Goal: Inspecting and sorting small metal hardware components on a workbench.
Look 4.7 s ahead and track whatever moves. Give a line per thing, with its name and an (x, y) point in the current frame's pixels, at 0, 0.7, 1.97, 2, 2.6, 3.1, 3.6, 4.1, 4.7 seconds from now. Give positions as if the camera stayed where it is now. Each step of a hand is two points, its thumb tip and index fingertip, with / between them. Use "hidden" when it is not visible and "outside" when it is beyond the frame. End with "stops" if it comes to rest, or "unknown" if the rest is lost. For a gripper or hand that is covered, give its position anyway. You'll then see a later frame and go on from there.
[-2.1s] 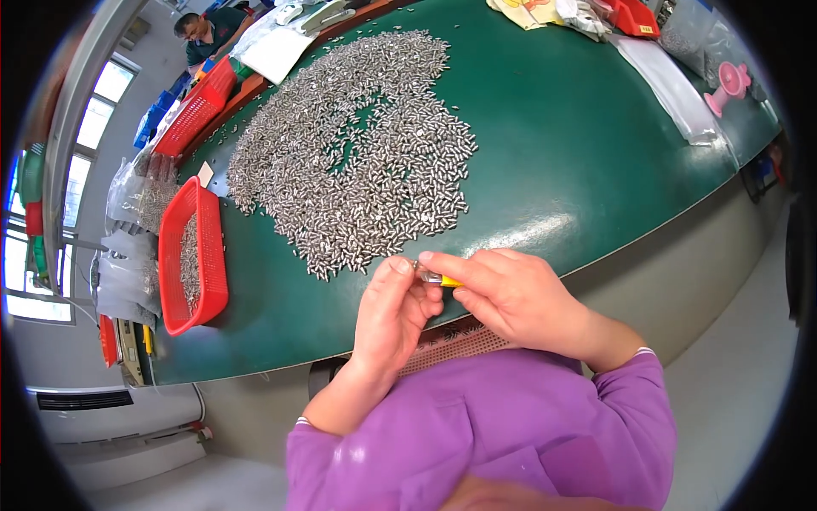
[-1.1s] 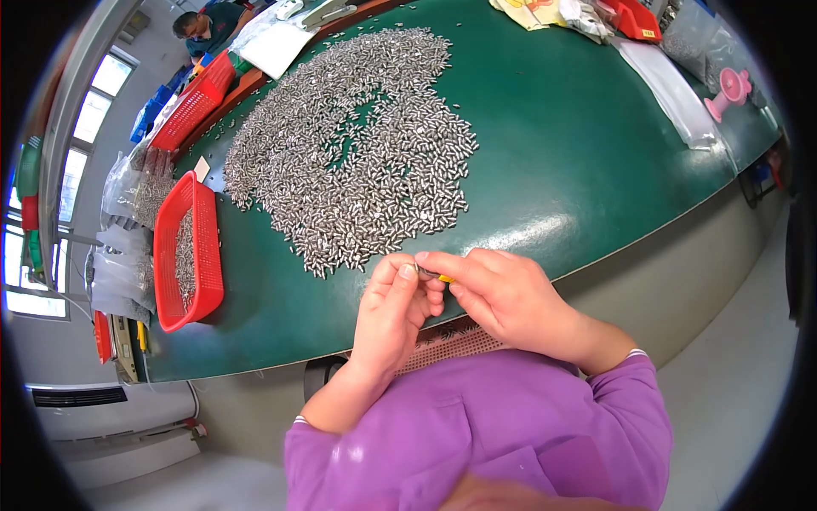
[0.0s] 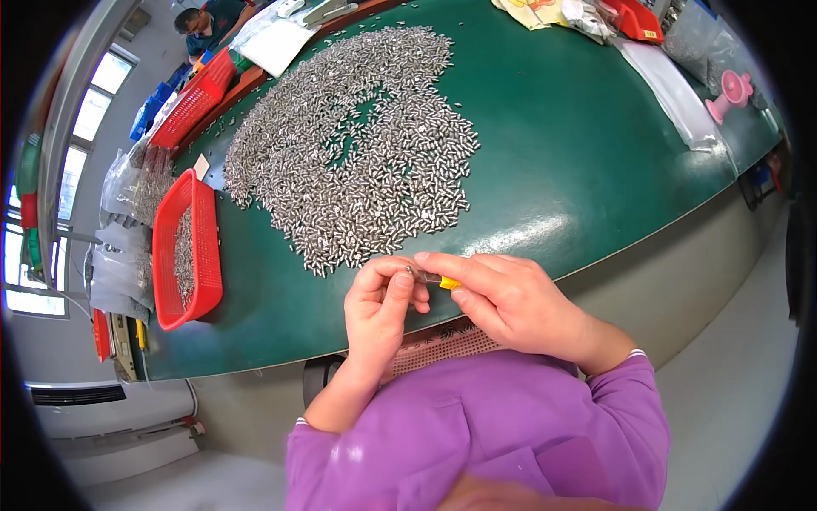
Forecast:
yellow utility knife: (451, 282) (449, 288) (597, 223) (628, 218) (719, 235) (600, 154) stops
small silver metal pin: (410, 270) (414, 275) (383, 279) (374, 281) (364, 282) (385, 279) (381, 279) (399, 280) (403, 278)
left hand: (401, 270)/(409, 270) (409, 278)/(413, 279) (380, 278)/(390, 280) (371, 280)/(380, 281) (362, 282)/(367, 282) (385, 281)/(384, 278) (380, 282)/(381, 279) (397, 286)/(392, 283) (400, 286)/(394, 282)
right hand: (459, 296)/(423, 255) (457, 301)/(420, 261) (595, 233)/(571, 200) (628, 225)/(606, 192) (707, 226)/(719, 218) (546, 169)/(533, 137) (461, 458)/(468, 434) (419, 203)/(412, 196) (406, 194)/(407, 186)

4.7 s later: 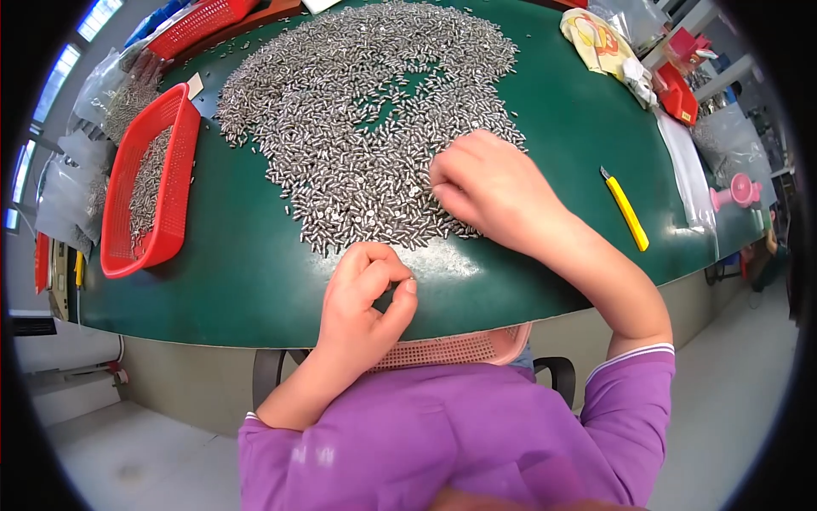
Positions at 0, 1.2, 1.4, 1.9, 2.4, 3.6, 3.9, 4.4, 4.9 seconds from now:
yellow utility knife: (625, 210) (625, 210) (625, 210) (625, 210) (625, 210) (621, 192) (482, 302) (464, 305) (456, 304)
left hand: (407, 286)/(404, 281) (414, 274)/(411, 221) (418, 283)/(415, 226) (408, 281)/(405, 223) (408, 280)/(406, 228) (403, 270)/(415, 255) (405, 281)/(410, 259) (410, 287)/(410, 266) (414, 288)/(411, 267)
right hand: (440, 188)/(445, 180) (453, 264)/(444, 242) (454, 277)/(437, 250) (447, 222)/(436, 209) (444, 216)/(444, 204) (620, 195)/(626, 181) (483, 316)/(463, 277) (465, 316)/(443, 278) (462, 318)/(439, 277)

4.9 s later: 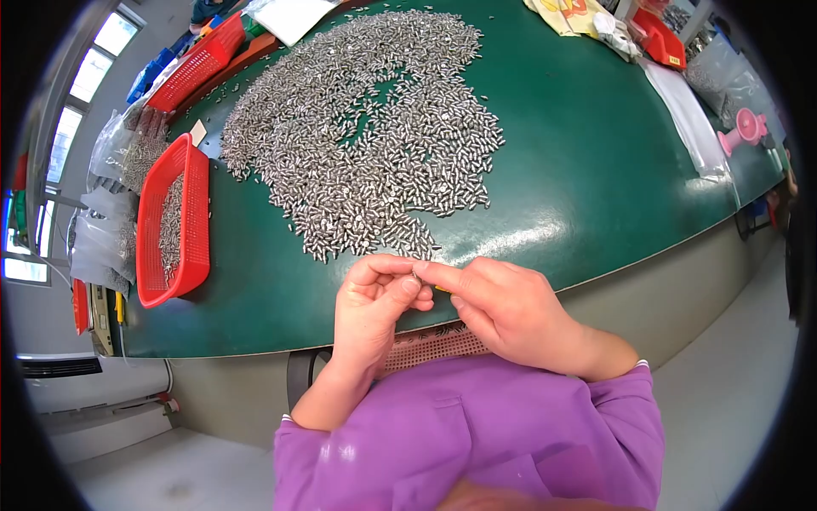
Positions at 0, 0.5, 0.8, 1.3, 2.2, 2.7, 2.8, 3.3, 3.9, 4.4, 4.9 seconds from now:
yellow utility knife: (444, 289) (454, 290) (449, 291) (451, 285) (729, 255) (553, 174) (567, 180) stops
left hand: (408, 279)/(405, 261) (407, 278)/(404, 260) (407, 279)/(404, 260) (408, 275)/(402, 246) (384, 272)/(379, 264) (387, 264)/(389, 248) (387, 267)/(387, 240) (411, 285)/(389, 211) (416, 287)/(382, 208) (414, 285)/(375, 207) (411, 280)/(367, 206)
right hand: (458, 303)/(423, 265) (457, 300)/(426, 259) (456, 304)/(423, 265) (452, 299)/(425, 260) (718, 250)/(728, 238) (532, 187)/(520, 149) (490, 219)/(467, 198) (448, 226)/(415, 217) (445, 227)/(417, 219) (433, 222)/(419, 215) (418, 212)/(420, 205)

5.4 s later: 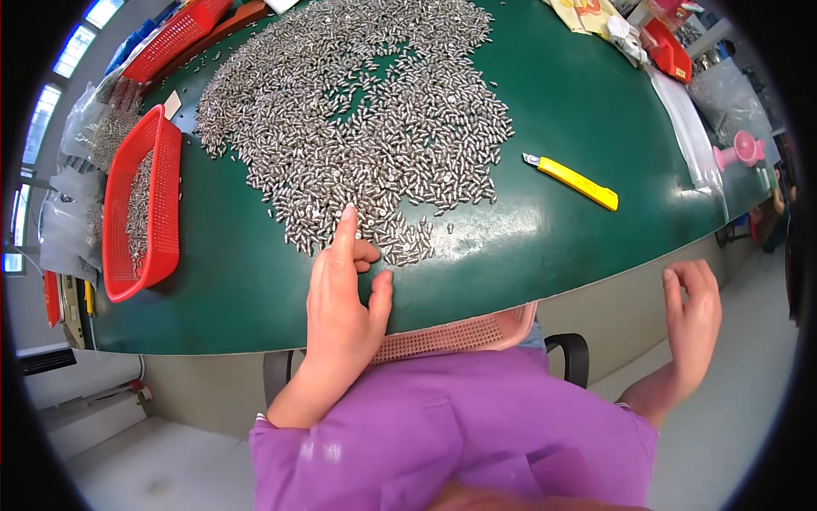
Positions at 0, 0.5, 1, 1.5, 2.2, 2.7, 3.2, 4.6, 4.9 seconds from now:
small bunch of silver metal pins: hidden (404, 262) (406, 271) (403, 276) (398, 274) (397, 277) (398, 279) (402, 283) (403, 285)
left hand: (381, 275)/(349, 204) (387, 280)/(364, 213) (392, 284)/(375, 219) (390, 288)/(365, 219) (388, 287)/(359, 218) (388, 289)/(363, 220) (386, 286)/(365, 224) (391, 295)/(377, 227) (393, 296)/(379, 228)
right hand: (664, 276)/(670, 272) (435, 276)/(432, 268) (427, 276)/(424, 265) (424, 283)/(427, 276) (418, 277)/(419, 269) (413, 284)/(418, 273) (424, 285)/(414, 274) (431, 286)/(418, 273) (439, 293)/(423, 279)

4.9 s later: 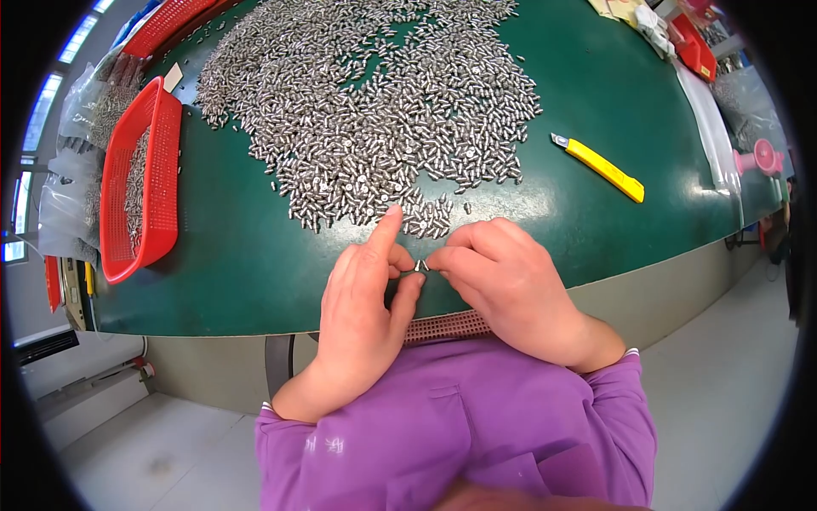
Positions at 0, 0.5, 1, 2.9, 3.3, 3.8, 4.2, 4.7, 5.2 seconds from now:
small bunch of silver metal pins: (420, 267) (421, 264) (420, 275) (424, 274) (429, 270) (440, 320) hidden hidden hidden
small bunch of silver metal pins: hidden hidden hidden hidden hidden hidden (435, 231) (433, 236) (432, 260)
left hand: (408, 277)/(398, 203) (406, 275)/(391, 201) (405, 284)/(398, 208) (408, 287)/(413, 223) (406, 285)/(417, 221) (420, 328)/(446, 265) (414, 254)/(425, 229) (418, 248)/(414, 240) (423, 272)/(418, 266)
right hand: (459, 278)/(443, 262) (438, 276)/(436, 262) (435, 280)/(443, 271) (454, 279)/(460, 277) (453, 278)/(451, 266) (467, 316)/(455, 307) (461, 246)/(457, 232) (452, 247)/(460, 237) (454, 272)/(452, 258)

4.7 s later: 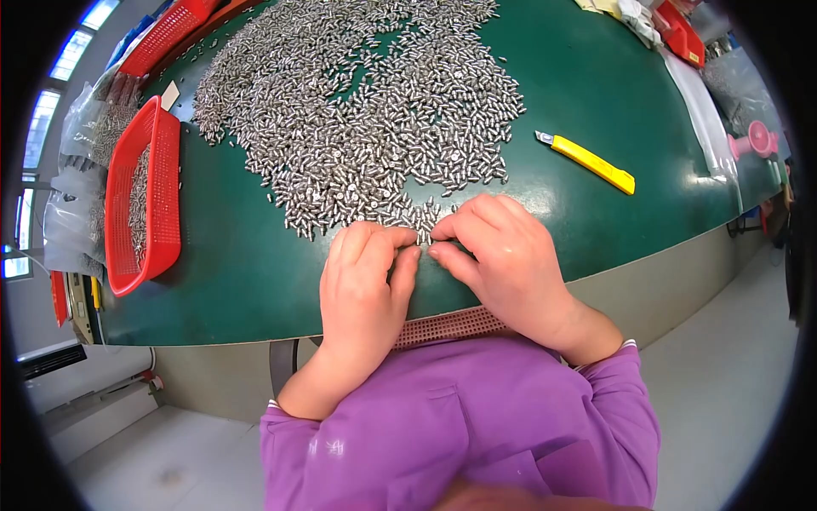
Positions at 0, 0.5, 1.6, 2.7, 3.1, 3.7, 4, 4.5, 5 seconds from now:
small bunch of silver metal pins: (424, 239) (424, 262) (425, 261) (425, 265) (431, 269) (432, 269) (430, 267) (430, 269) hidden
left hand: (410, 252)/(405, 243) (416, 274)/(410, 268) (413, 272)/(411, 260) (413, 274)/(406, 269) (411, 277)/(411, 269) (413, 279)/(415, 267) (410, 279)/(414, 266) (416, 278)/(415, 269) (407, 295)/(405, 274)
right hand: (442, 249)/(450, 238) (446, 272)/(442, 259) (443, 267)/(442, 254) (440, 271)/(439, 259) stops

